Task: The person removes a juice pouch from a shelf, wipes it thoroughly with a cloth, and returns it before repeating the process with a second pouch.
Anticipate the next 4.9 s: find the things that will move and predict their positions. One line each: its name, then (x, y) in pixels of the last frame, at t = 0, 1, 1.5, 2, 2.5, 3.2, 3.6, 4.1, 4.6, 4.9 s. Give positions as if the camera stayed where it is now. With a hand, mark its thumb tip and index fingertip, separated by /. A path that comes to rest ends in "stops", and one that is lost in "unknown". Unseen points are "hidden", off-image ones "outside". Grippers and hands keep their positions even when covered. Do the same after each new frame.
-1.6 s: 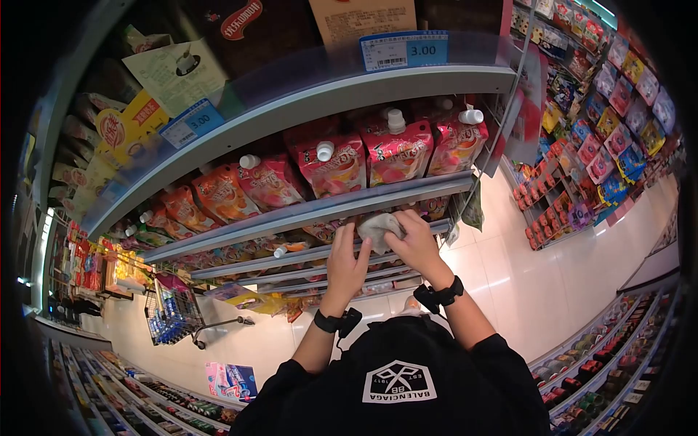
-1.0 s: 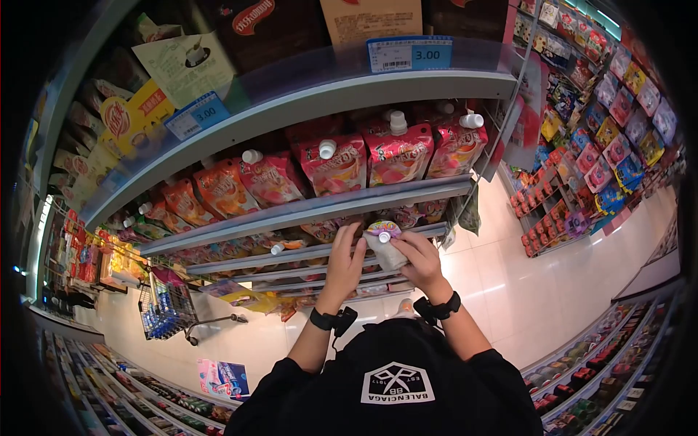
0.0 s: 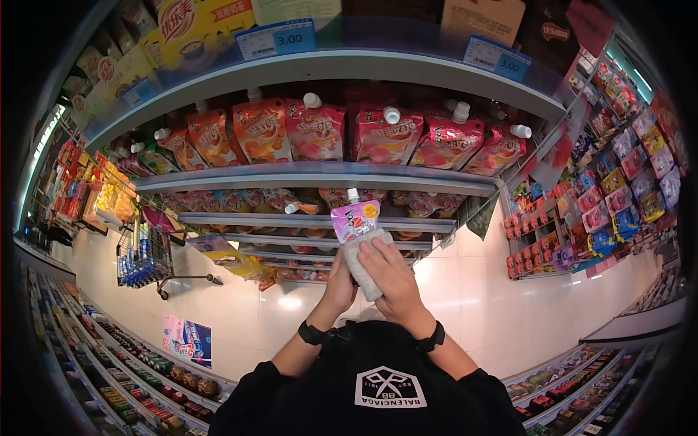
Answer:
grey cleaning cloth: (365, 262) (365, 315) (426, 325) (497, 347) (514, 374) (489, 360) (478, 347) (460, 352) (454, 369) (454, 350)
purple juice pouch: (356, 225) (320, 284) (397, 313) (490, 335) (488, 351) (475, 350) (472, 370) (455, 388) (450, 387) (419, 374)
left hand: (343, 248)/(356, 237) (313, 291)/(323, 279) (400, 327)/(378, 302) (495, 358)/(483, 324) (484, 368)/(485, 347) (478, 364)/(467, 332) (468, 384)/(473, 372) (456, 399)/(465, 394) (441, 394)/(452, 386) (426, 376)/(416, 353)
right hand: (371, 279)/(363, 254) (370, 323)/(361, 301) (414, 335)/(407, 316) (484, 362)/(502, 335) (509, 379)/(525, 366) (482, 369)/(486, 350) (477, 358)/(474, 346) (466, 361)/(452, 355) (446, 370)/(439, 363) (457, 351)/(451, 340)

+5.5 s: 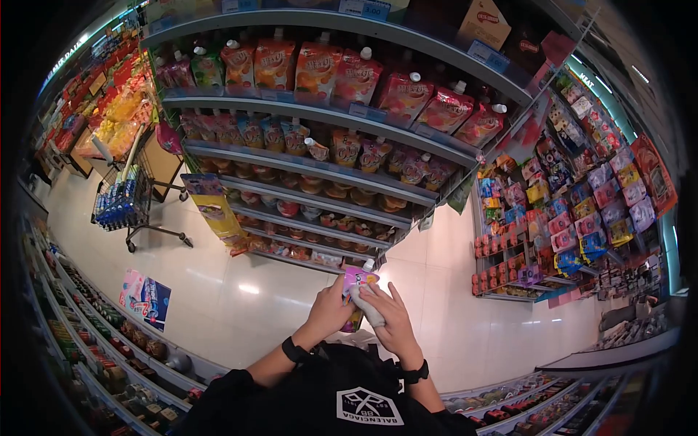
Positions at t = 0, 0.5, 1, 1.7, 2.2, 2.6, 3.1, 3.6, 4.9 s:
grey cleaning cloth: (369, 305) (378, 280) (410, 211) (422, 183) (419, 208) (391, 261) (436, 249) (446, 287) (443, 311)
purple juice pouch: (356, 292) (367, 259) (398, 183) hidden hidden hidden hidden hidden (396, 162)
purple juice pouch: (414, 169) (414, 169) (414, 169) (416, 181) (417, 192) (386, 239) (389, 253) (426, 262) (405, 287)
left hand: (359, 302)/(352, 279) (367, 265)/(369, 250) (392, 186)/(407, 176) (387, 167)/(380, 154) (389, 169)/(383, 148) (375, 220)/(397, 239) (389, 237)/(398, 261) (423, 258)/(434, 254) (402, 280)/(418, 269)
right hand: (376, 317)/(363, 295) (381, 281)/(381, 250) (405, 200)/(411, 177) (425, 174)/(429, 171) (423, 205)/(429, 194) (406, 244)/(408, 239) (428, 254)/(449, 242) (436, 303)/(446, 275) (444, 323)/(446, 302)

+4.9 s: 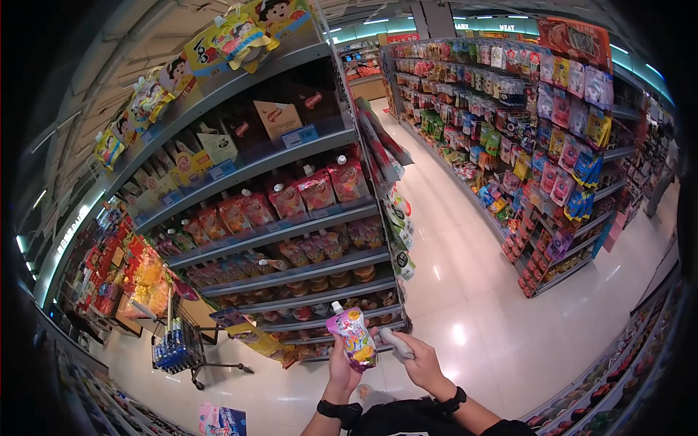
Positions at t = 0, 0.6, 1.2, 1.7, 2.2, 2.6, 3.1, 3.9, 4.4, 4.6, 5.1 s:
grey cleaning cloth: (397, 344) (400, 340) (379, 337) (372, 356) (381, 370) (381, 331) (371, 263) (366, 250) (372, 252) (372, 255) (369, 287)
purple juice pouch: (353, 337) (380, 328) (375, 349) (357, 333) (354, 325) (369, 296) (347, 259) (347, 242) stops
purple juice pouch: (373, 233) (373, 233) (373, 233) (373, 233) (373, 233) (373, 233) (373, 233) (374, 237) (375, 239) (377, 243) (373, 280)
left hand: (333, 332)/(355, 319) (379, 344)/(364, 326) (366, 349)/(375, 337) (354, 345)/(358, 332) (340, 325)/(356, 318) (363, 296)/(359, 286) (338, 267)/(336, 257) (340, 247)/(337, 240) (337, 243)/(336, 239) (335, 242)/(332, 238) (359, 282)/(374, 273)
right hand: (404, 354)/(395, 335) (382, 343)/(388, 331) (388, 341)/(370, 318) (371, 368)/(361, 345) (382, 356)/(375, 347) (371, 318)/(376, 307) (367, 258)/(367, 239) (365, 238)/(375, 225) (372, 239)/(375, 230) (376, 246)/(378, 238) (373, 272)/(377, 264)

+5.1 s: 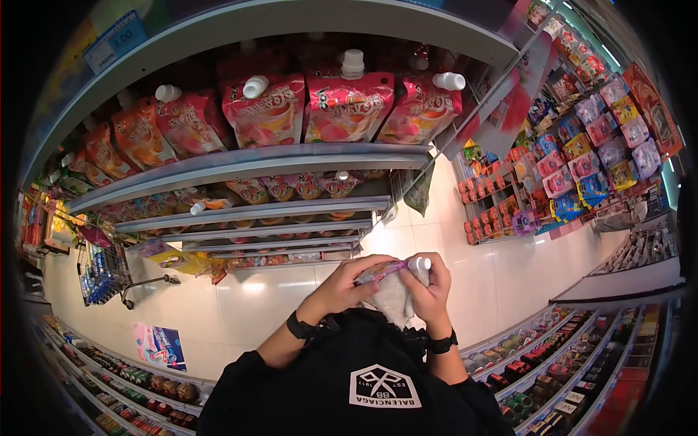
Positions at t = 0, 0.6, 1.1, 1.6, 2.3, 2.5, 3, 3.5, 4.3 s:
grey cleaning cloth: (393, 296) (424, 303) (442, 368) (435, 392) (443, 369) (432, 388) (456, 373) (461, 391) (454, 391)
purple juice pouch: (387, 270) (391, 318) (412, 331) (411, 347) (400, 360) (395, 347) (436, 358) (432, 355) (429, 354)
left hand: (383, 294)/(394, 265) (393, 302)/(410, 290) (418, 356)/(422, 335) (418, 364)/(431, 347) (421, 375)/(417, 355) (406, 370)/(402, 349) (440, 377)/(440, 358) (451, 381)/(443, 354) (437, 378)/(434, 354)
right hand: (400, 271)/(409, 261) (425, 317)/(430, 295) (441, 376)/(445, 366) (434, 398)/(433, 394) (437, 379)/(444, 364) (432, 392)/(431, 386) (453, 376)/(441, 363) (456, 399)/(466, 383) (449, 397)/(455, 388)

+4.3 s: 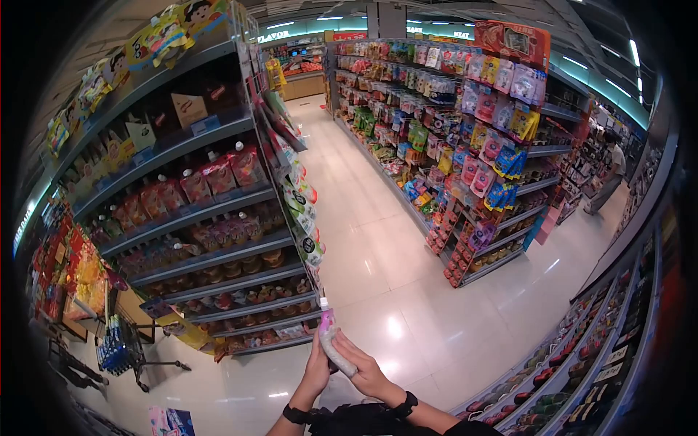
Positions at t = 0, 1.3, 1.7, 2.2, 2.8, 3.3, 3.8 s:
grey cleaning cloth: (339, 351) (298, 302) (292, 280) (288, 264) (285, 249) (282, 249) (308, 259)
purple juice pouch: (327, 331) (281, 279) (288, 253) (281, 236) (269, 220) (265, 216) (263, 220)
left hand: (321, 340)/(324, 326) (290, 281)/(276, 275) (278, 251)/(270, 243) (275, 230)/(267, 227) (272, 221)/(270, 217) (256, 221)/(256, 218) (260, 223)/(256, 223)
right hand: (344, 364)/(331, 342) (300, 299)/(293, 289) (289, 273)/(288, 264) (288, 255)/(287, 251) (285, 246)/(277, 231) (284, 249)/(272, 226) (310, 260)/(306, 237)

